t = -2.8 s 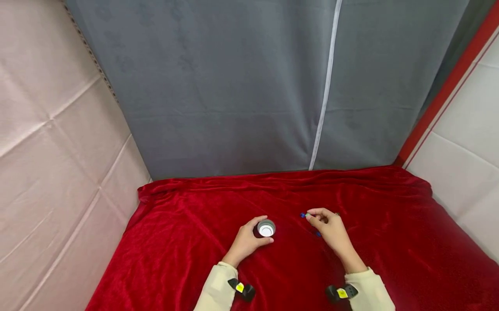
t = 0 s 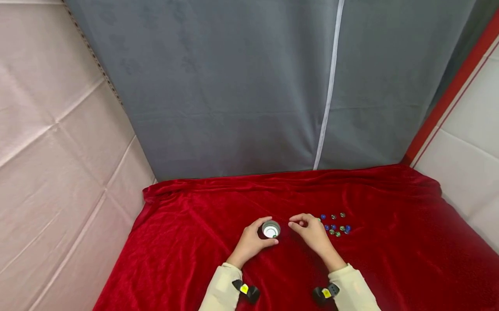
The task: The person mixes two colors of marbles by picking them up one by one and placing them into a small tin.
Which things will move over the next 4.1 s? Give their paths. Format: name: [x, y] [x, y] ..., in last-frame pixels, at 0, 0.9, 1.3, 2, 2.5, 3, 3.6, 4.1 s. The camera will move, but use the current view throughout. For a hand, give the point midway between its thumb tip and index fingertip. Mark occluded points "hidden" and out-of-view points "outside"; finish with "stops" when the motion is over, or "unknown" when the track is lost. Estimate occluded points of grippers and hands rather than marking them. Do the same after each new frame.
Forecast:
right hand: [290, 225] [317, 216] [332, 213] [354, 215] [354, 220] [352, 228] stops

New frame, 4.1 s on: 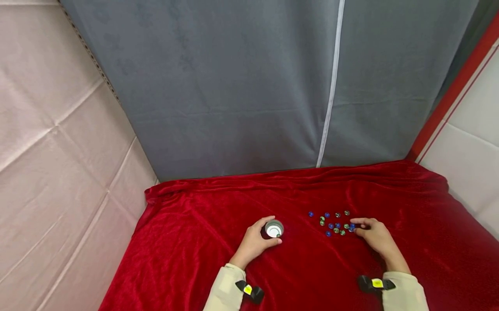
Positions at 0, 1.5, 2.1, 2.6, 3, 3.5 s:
blue glass marble: [352, 225] [353, 223] [354, 219] [354, 214] [348, 212] [337, 211]
right hand: [356, 228] [354, 226] [355, 222] [355, 217] [349, 214] [337, 212]

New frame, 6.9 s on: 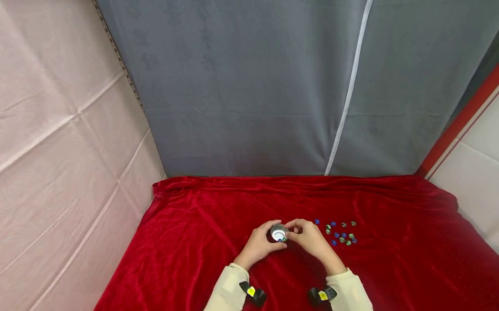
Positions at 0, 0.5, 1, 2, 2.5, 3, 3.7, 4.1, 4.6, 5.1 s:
blue glass marble: [354, 240] [354, 240] [354, 240] [354, 240] [354, 240] [354, 240] [355, 238] [355, 237] [355, 233] [353, 226]
right hand: [286, 234] [303, 229] [328, 223] [357, 229] [356, 237] [357, 239] [357, 242] [357, 241] [358, 237] [354, 230]

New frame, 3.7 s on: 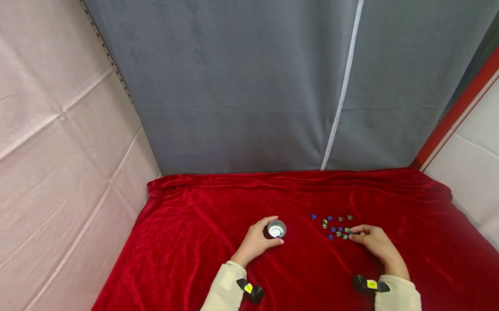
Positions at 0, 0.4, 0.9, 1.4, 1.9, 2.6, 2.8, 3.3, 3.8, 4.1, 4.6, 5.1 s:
blue glass marble: [351, 233] [351, 233] [351, 228] [349, 222] [334, 216] [316, 216] [310, 217] [295, 220] [285, 225] [284, 225] [276, 232] [276, 232]
right hand: [353, 237] [353, 236] [354, 232] [350, 225] [336, 219] [318, 218] [312, 220] [295, 223] [285, 228] [284, 229] [287, 226] [297, 222]

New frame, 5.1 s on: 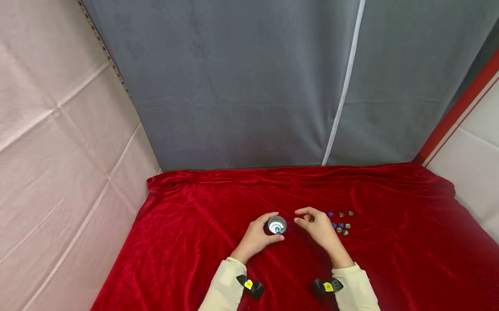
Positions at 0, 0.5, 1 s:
right hand: [297, 218] [318, 212] [338, 209]

